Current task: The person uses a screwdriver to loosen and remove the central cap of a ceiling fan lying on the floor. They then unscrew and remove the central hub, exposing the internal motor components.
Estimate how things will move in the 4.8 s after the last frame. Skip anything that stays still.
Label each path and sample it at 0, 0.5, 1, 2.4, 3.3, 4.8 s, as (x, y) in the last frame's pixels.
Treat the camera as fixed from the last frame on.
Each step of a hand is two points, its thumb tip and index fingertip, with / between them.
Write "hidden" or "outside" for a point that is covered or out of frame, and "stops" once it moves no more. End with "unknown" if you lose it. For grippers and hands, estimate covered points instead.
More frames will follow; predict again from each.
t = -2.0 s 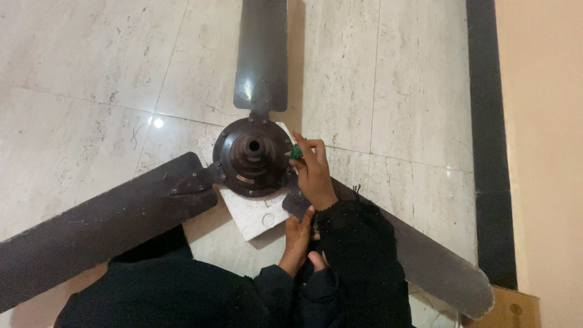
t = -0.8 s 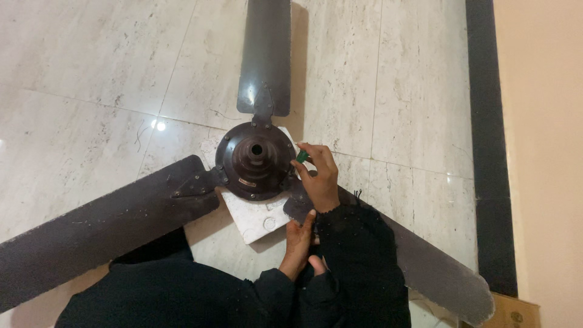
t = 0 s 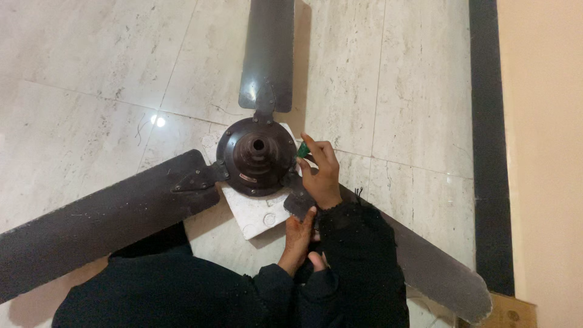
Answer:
right hand: (297, 159)/(303, 133) (299, 161)/(300, 137) (296, 160)/(299, 140) (288, 163)/(295, 143) (297, 159)/(296, 146) (296, 158)/(299, 140)

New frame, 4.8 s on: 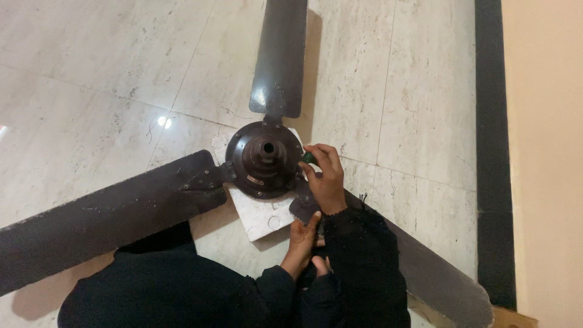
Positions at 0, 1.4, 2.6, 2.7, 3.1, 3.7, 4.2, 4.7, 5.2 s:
green-handled screwdriver: (308, 159) (319, 157) (320, 165) (322, 164) (313, 165) (304, 169) (304, 171) (328, 164) (327, 162)
left hand: (320, 214)/(321, 216) (319, 213)/(318, 223) (320, 210)/(321, 211) (322, 209)/(318, 221) (320, 217)/(315, 218) (318, 216)/(287, 197) (316, 220)/(295, 192) stops
right hand: (302, 163)/(306, 145) (298, 176)/(303, 166) (308, 176)/(309, 170) (308, 172)/(308, 167) (301, 174)/(301, 169) (301, 176)/(303, 171) (301, 179)/(303, 174) (326, 167)/(333, 146) (318, 165)/(329, 144)

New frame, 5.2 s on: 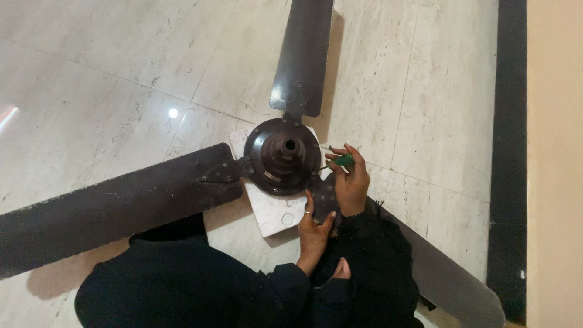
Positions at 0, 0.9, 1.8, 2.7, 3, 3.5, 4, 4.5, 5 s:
green-handled screwdriver: (342, 161) (328, 158) (351, 159) (334, 160) (332, 162) (329, 162) (326, 162) stops
right hand: (332, 164)/(345, 144) (312, 175)/(317, 168) (341, 166)/(358, 136) (326, 166)/(338, 144) (326, 166)/(335, 147) (331, 165)/(333, 144) (326, 166)/(327, 148) (331, 163)/(331, 145) (331, 162)/(329, 142)

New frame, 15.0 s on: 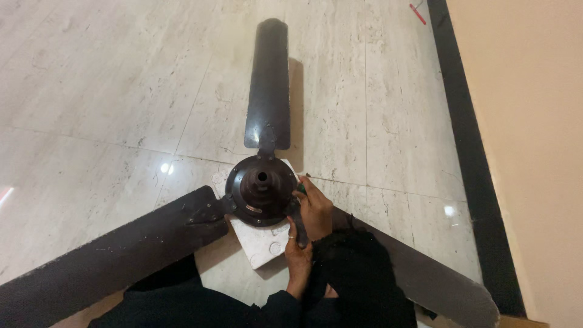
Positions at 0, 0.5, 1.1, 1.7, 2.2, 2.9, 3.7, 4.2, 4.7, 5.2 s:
green-handled screwdriver: (301, 189) (378, 151) (356, 165) (338, 177) (315, 214) (313, 216) (331, 201) hidden hidden hidden
dark brown fan blade: (404, 264) (399, 231) (397, 231) (397, 260) (396, 273) (401, 270) (400, 264) (403, 267) (399, 263) (399, 262)
left hand: (312, 237)/(288, 212) (322, 220)/(292, 212) (321, 224)/(291, 214) (319, 234)/(293, 220) (314, 238)/(289, 223) (317, 237)/(287, 215) (320, 236)/(287, 213) stops
right hand: (303, 192)/(302, 177) (372, 161)/(364, 146) (304, 174)/(306, 168) (327, 181)/(327, 178) (308, 220)/(310, 217) (304, 216)/(308, 211) (322, 202)/(328, 195) (303, 184)/(303, 177) (300, 207)/(298, 201) (296, 209)/(297, 196)

